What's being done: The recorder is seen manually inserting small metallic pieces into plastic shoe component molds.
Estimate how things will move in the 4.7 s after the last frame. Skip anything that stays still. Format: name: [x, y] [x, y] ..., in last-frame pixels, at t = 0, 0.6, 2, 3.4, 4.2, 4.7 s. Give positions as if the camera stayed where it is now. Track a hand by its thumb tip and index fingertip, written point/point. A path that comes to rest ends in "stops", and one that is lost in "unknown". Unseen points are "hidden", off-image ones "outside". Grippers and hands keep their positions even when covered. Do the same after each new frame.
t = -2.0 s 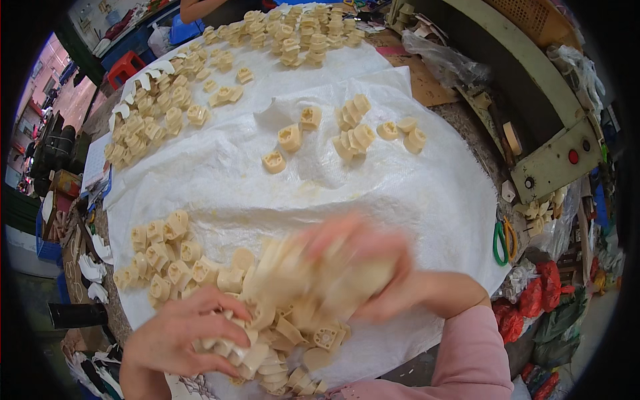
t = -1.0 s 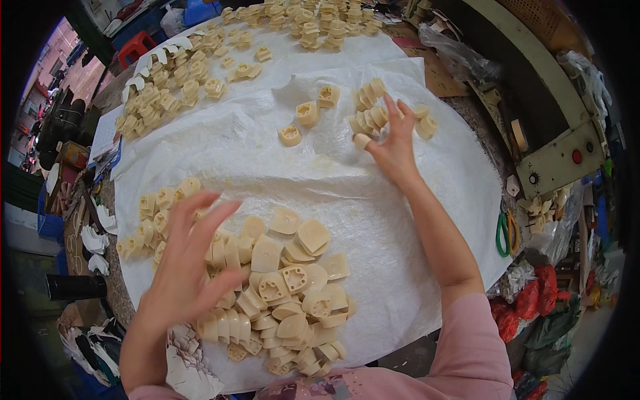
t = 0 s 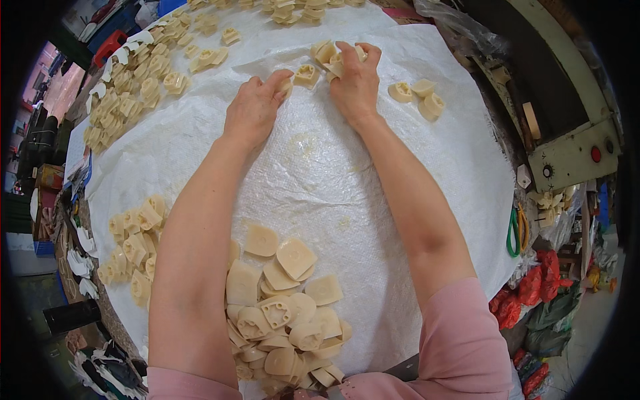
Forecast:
pile of beige plastic heels: [280, 318] [280, 318] [280, 318] [280, 318] [239, 319] [237, 312]
stack of beige heels: [348, 60] [375, 58] hidden hidden hidden hidden
pair of beige heels: [283, 86] [210, 78] hidden hidden hidden hidden
small bunch of beige heels: [306, 75] [306, 75] [306, 75] [196, 63] [215, 365] hidden
trio of beige heels: [420, 97] [420, 97] [418, 94] [418, 74] [330, 89] [403, 59]
beige plastic heel: [344, 104] [344, 104] [344, 104] [344, 104] [325, 97] [395, 76]
left hand: [280, 96]/[286, 75] [196, 67]/[208, 62] [234, 215]/[253, 172] [194, 39]/[202, 38] [234, 372]/[231, 359] [274, 384]/[282, 381]
right hand: [336, 75]/[338, 44] [361, 57]/[385, 48] [406, 115]/[408, 86] [417, 82]/[424, 74] [340, 97]/[331, 76] [400, 55]/[417, 49]

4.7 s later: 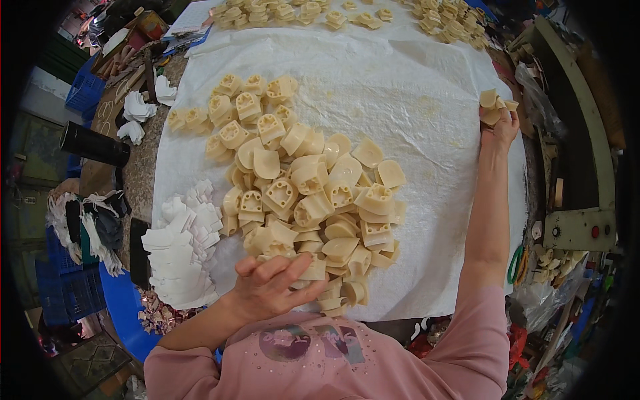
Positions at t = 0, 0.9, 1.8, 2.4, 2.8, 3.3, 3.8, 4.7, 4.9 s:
pile of beige plastic heels: [305, 205] [300, 207] [311, 212] [305, 193] [307, 202] [309, 207] [304, 244] [304, 229] [299, 235]
left hand: [305, 283]/[321, 281] [308, 285]/[309, 274] [302, 299]/[308, 279] [299, 272]/[304, 254] [302, 257]/[317, 238] [307, 247]/[335, 237] [268, 202]/[306, 185] [293, 211]/[308, 166] [292, 218]/[308, 168]
right hand: [497, 102]/[508, 105] [312, 231]/[291, 193] [324, 293]/[332, 278] [316, 241]/[326, 222] [355, 278]/[374, 261] [345, 251]/[373, 219] [327, 267]/[353, 255] [346, 238]/[340, 208] [324, 257]/[310, 229]

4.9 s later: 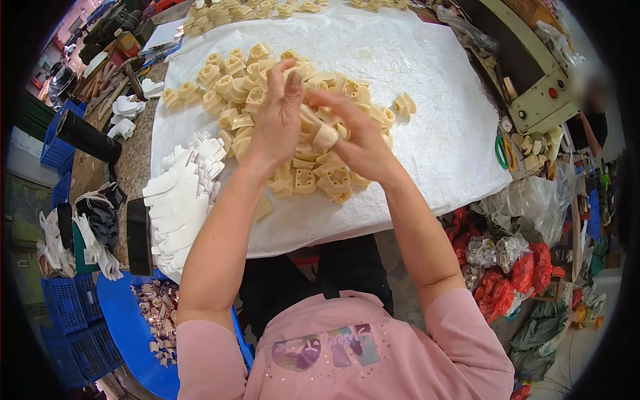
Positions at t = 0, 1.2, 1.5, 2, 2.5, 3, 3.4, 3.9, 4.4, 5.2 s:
nested pair of beige heels: [403, 106] [403, 106] [403, 106] [403, 106] [403, 106] [403, 106] [404, 104] [406, 124] [342, 183] hidden
left hand: [295, 71]/[296, 63] [293, 109]/[302, 83] [312, 181]/[325, 153] [334, 194]/[335, 168] [327, 197]/[329, 158] [307, 192]/[326, 173] [298, 210]/[283, 175] [306, 195]/[286, 157] [343, 202]/[331, 161] [312, 181]/[318, 135]
right hand: [327, 134]/[308, 101] [342, 175]/[326, 152] [349, 189]/[345, 169] [360, 167]/[362, 142] [334, 190]/[330, 160] [353, 168]/[353, 139] [403, 109]/[402, 87] [409, 121]/[401, 103] [341, 171]/[328, 145] [365, 144]/[346, 119]

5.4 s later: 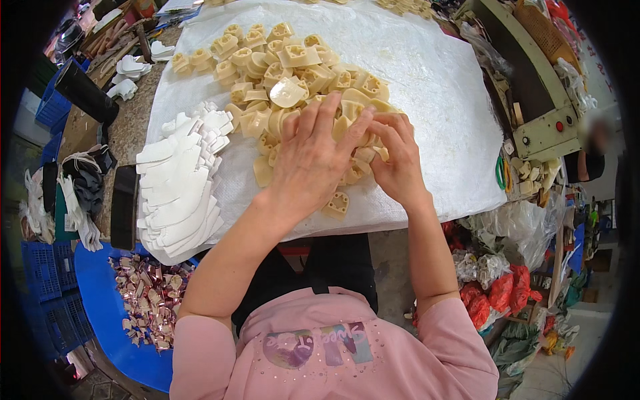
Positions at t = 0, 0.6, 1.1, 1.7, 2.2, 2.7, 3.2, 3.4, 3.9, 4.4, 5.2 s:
pile of beige plastic heels: [312, 102] [309, 103] [309, 105] [315, 104] [320, 104] [309, 103] [307, 103] [304, 102] [300, 98] [293, 94] [297, 94]
left hand: [341, 155]/[361, 109] [352, 141]/[372, 89] [366, 144]/[387, 103] [395, 145]/[385, 109] [388, 115]/[383, 116] [352, 123]/[356, 91] [266, 147]/[271, 112] [275, 148]/[277, 110] [309, 141]/[301, 100] [318, 148]/[328, 101] [322, 154]/[308, 116]
right hand: [378, 150]/[365, 125] [363, 139]/[359, 104] [387, 139]/[375, 106] [380, 116]/[359, 108] [388, 119]/[372, 114] [379, 113]/[372, 83] [325, 144]/[318, 109] [307, 147]/[294, 118] [335, 124]/[346, 106] [332, 124]/[336, 111] [332, 129]/[318, 106]

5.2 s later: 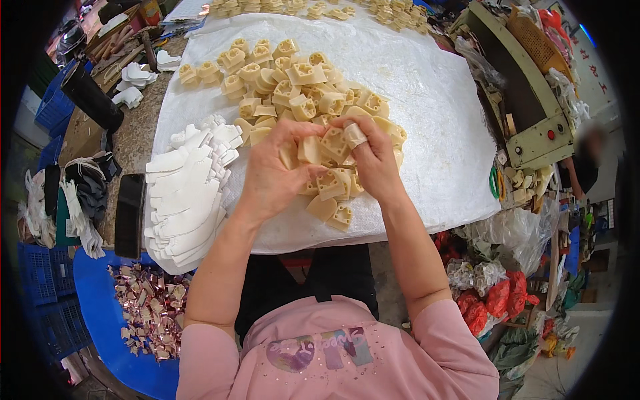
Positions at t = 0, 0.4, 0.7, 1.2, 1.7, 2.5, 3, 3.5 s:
pile of beige plastic heels: [308, 112] [313, 114] [324, 125] [324, 125] [324, 125] [324, 125] [324, 125] [319, 128]
left hand: [330, 169]/[318, 133] [312, 158]/[323, 130] [290, 152]/[287, 119] [307, 209]/[296, 146] [272, 204]/[266, 174] [282, 184]/[259, 174] [322, 235]/[337, 219] [331, 200]/[343, 187]
right hand: [339, 146]/[326, 123] [356, 156]/[339, 134] [402, 168]/[409, 147] [387, 187]/[390, 169] [378, 190]/[382, 166] [373, 193]/[385, 176] [373, 195]/[388, 188] [377, 185]/[388, 166]

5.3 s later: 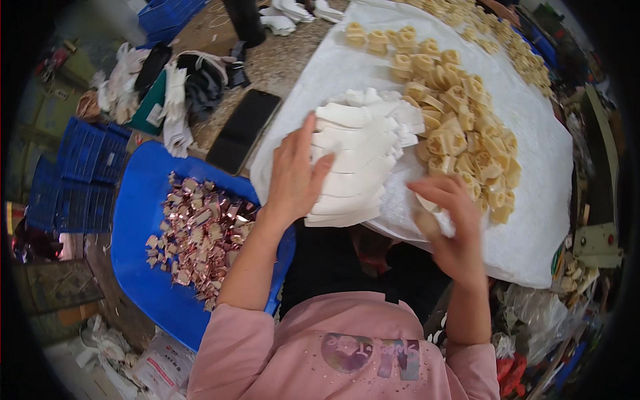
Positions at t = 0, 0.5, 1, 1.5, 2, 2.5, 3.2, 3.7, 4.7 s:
curved white strip: hidden hidden [359, 215] [403, 241] [409, 218] [417, 222] [425, 229] [420, 230] hidden
beige plastic heel: [468, 223] [468, 223] [468, 223] [468, 223] [462, 218] [477, 232] [451, 256] [443, 255] [435, 243]
left hand: [330, 157]/[310, 116] [338, 212]/[337, 166] [342, 213]/[335, 165] [416, 254]/[421, 232] [400, 217]/[414, 205] [407, 219]/[424, 213] [424, 236]/[441, 226] [415, 239]/[431, 230] [424, 246]/[430, 233]
right hand: [422, 213]/[418, 192] [374, 190]/[367, 179] [376, 220]/[371, 215] [416, 258]/[417, 239] [460, 234]/[467, 215] [476, 244]/[481, 224] [445, 255]/[468, 251] [440, 257]/[463, 252] [428, 262]/[432, 251]

